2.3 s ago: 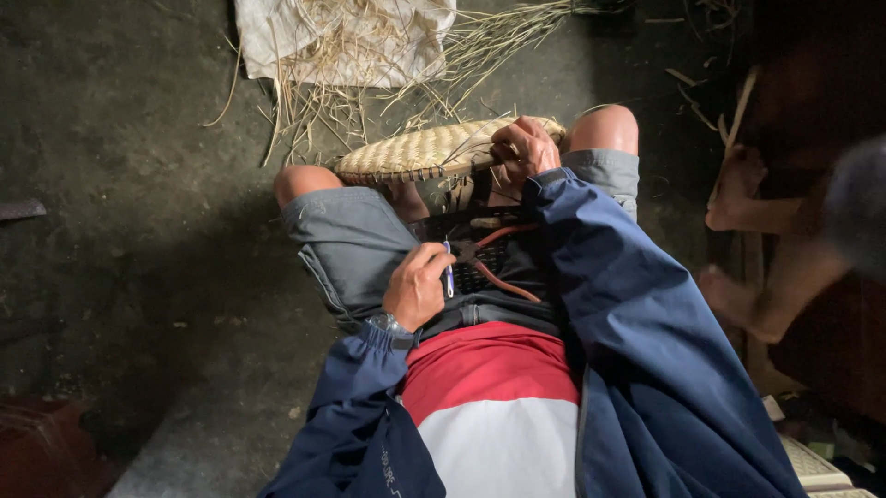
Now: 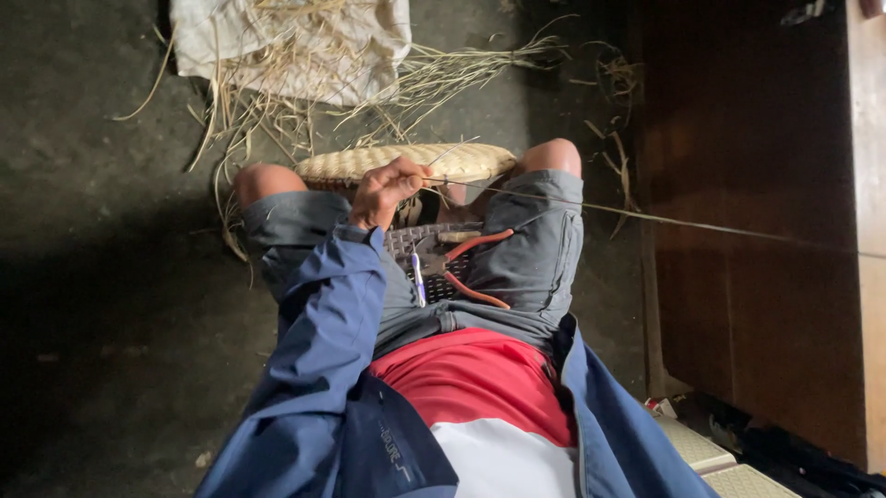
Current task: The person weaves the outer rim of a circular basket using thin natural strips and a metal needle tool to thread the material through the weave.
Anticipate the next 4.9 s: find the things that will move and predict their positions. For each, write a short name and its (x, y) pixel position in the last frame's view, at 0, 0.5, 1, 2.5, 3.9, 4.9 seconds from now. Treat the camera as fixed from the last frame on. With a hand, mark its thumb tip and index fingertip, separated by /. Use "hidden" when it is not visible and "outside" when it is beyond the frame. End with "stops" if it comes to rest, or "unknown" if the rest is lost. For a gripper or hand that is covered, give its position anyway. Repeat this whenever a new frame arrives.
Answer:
long thin binding strip: (637, 214) (638, 210) (631, 402) (676, 404) (593, 267) (547, 211)
left hand: (421, 178)/(423, 176) (425, 179)/(425, 172) (424, 203)/(427, 197) (415, 211)/(414, 193) (434, 193)/(439, 195) (409, 186)/(410, 179)

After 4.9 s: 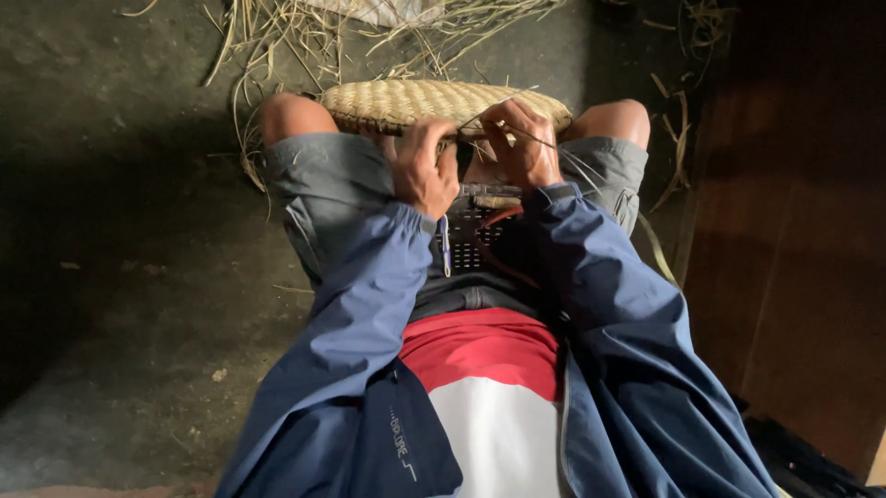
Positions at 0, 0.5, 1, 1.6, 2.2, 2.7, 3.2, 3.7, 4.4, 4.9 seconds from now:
round woven basket: (444, 107) (449, 104) (450, 105) (449, 105) (440, 106) (429, 106) (418, 102) (440, 95) (447, 83) (457, 90)
purple-handled needle tool: (446, 245) (446, 245) (446, 245) (443, 228) (467, 180) (489, 134) (486, 112) (482, 83) (488, 67) (501, 68)
long thin binding strip: (609, 194) (593, 150) (654, 219) (618, 191) (637, 212) (615, 157) (594, 80) (622, 54) (614, 70) (605, 110)
left hand: (452, 141)/(454, 133) (477, 141)/(479, 111) (479, 141)/(483, 128) (460, 115)/(462, 103) (457, 113)/(462, 106) (453, 109)/(453, 101) (446, 108)/(443, 102) (433, 57)/(427, 50) (445, 62)/(443, 53) (454, 71)/(455, 64)
right hand: (488, 123)/(485, 122) (476, 131)/(482, 104) (485, 139)/(482, 80) (432, 241)/(438, 236) (510, 172)/(508, 165) (500, 140)/(512, 144) (487, 122)/(498, 139) (479, 68)/(489, 75) (479, 64)/(491, 75) (503, 48)/(509, 62)

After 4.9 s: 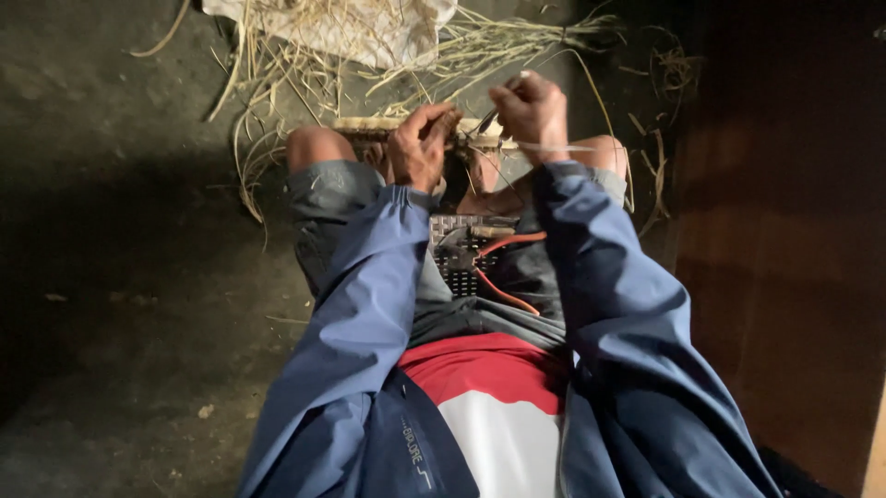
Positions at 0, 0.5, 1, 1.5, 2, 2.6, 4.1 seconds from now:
purple-handled needle tool: (494, 112) (505, 125) (497, 144) (478, 209) (460, 268) (453, 263) hidden
long thin binding strip: (588, 148) (591, 89) (599, 96) (635, 103) (571, 128) (500, 128) (493, 163)
left hand: (451, 114)/(451, 108) (457, 116)/(459, 110) (460, 124)/(460, 116) (451, 125)/(454, 117) (457, 127)/(459, 118) (457, 129)/(463, 116) (485, 160)/(487, 150)
right hand: (494, 93)/(500, 106) (514, 111)/(522, 117) (505, 144)/(520, 151) (479, 211)/(486, 217) (467, 288)/(476, 285) (467, 273)/(471, 269) (512, 163)/(509, 156)

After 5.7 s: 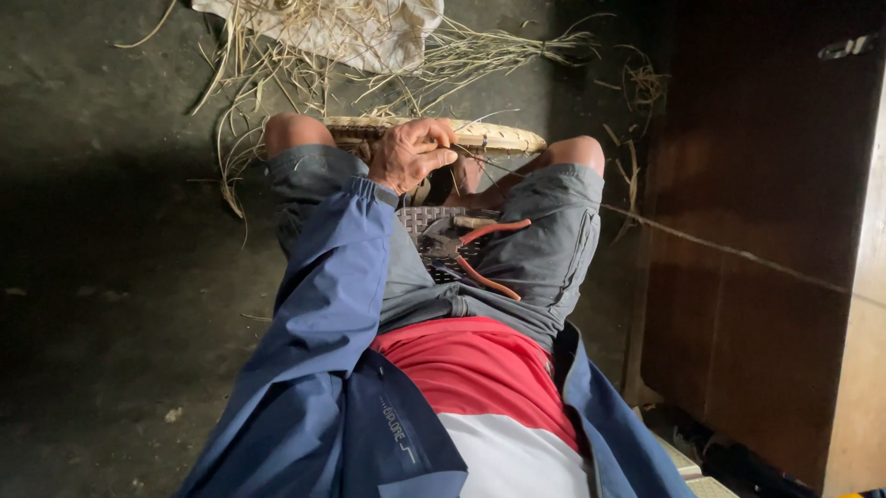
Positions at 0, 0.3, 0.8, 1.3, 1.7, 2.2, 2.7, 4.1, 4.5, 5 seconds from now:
round woven basket: (432, 133) (434, 129) (436, 129) (430, 139) (421, 134) (425, 134) (430, 136) (435, 143) (435, 151) (444, 146)
long thin binding strip: (664, 228) (669, 242) (669, 280) (601, 404) (635, 365) (633, 361) (625, 366) (579, 398) (544, 415) (534, 422)
left hand: (458, 155)/(447, 146) (460, 156)/(449, 148) (460, 163)/(454, 153) (444, 174)/(441, 173) (452, 173)/(445, 172) (457, 175)/(447, 172) (459, 174)/(449, 172) (445, 152)/(454, 149) (448, 157)/(449, 151) (455, 159)/(454, 154)

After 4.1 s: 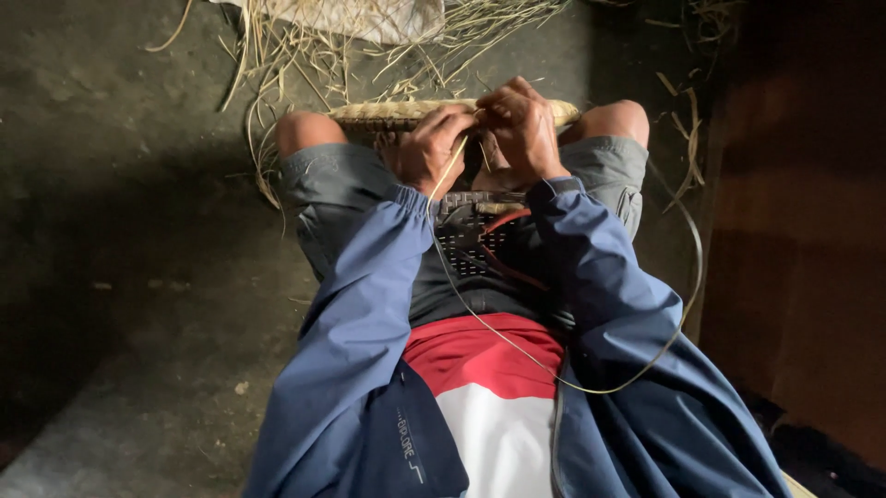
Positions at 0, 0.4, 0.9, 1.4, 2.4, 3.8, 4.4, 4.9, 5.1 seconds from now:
round woven basket: (451, 113) (452, 122) (462, 115) (470, 116) (475, 115) (495, 115) stops
long thin binding strip: (616, 389) (577, 404) (568, 408) (535, 407) (501, 277) (452, 131) (456, 130) (437, 113) (468, 136)
left hand: (463, 122)/(473, 118) (468, 127)/(467, 121) (474, 129)/(473, 124) (475, 134)/(471, 125) stops
right hand: (482, 115)/(484, 112) (478, 120)/(484, 118) (490, 157)/(485, 146) (462, 139)/(484, 133) (469, 153)/(476, 154) (450, 152)/(450, 127) (445, 137)/(450, 124) (460, 135)/(459, 126) (457, 155)/(456, 147)

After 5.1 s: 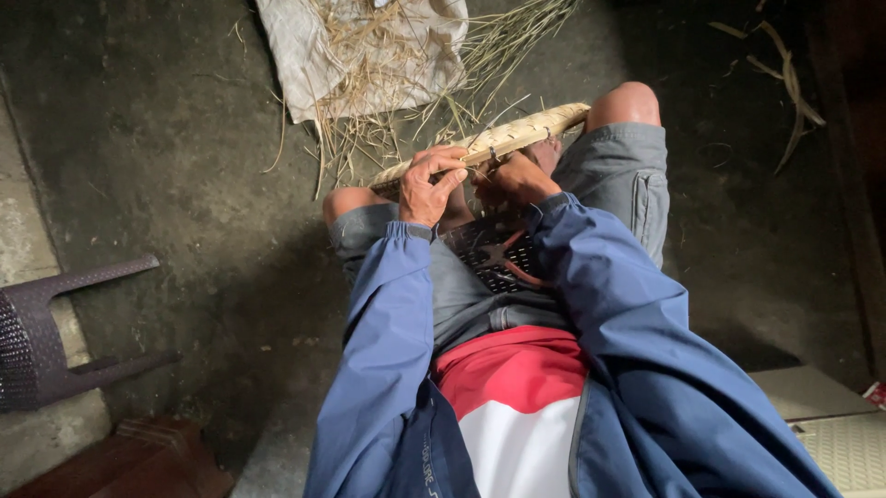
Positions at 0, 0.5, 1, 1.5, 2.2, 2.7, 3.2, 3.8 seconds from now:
long thin binding strip: (471, 169) (472, 173) (479, 174) (453, 158) (464, 153) (475, 166) (482, 177) (480, 191)
right hand: (473, 186)/(472, 180) (486, 178)/(491, 177) (502, 177)/(501, 177) (464, 165)/(467, 165) (473, 167)/(476, 169) (495, 181)/(501, 177) (499, 190)/(500, 193) (505, 250)/(503, 257)

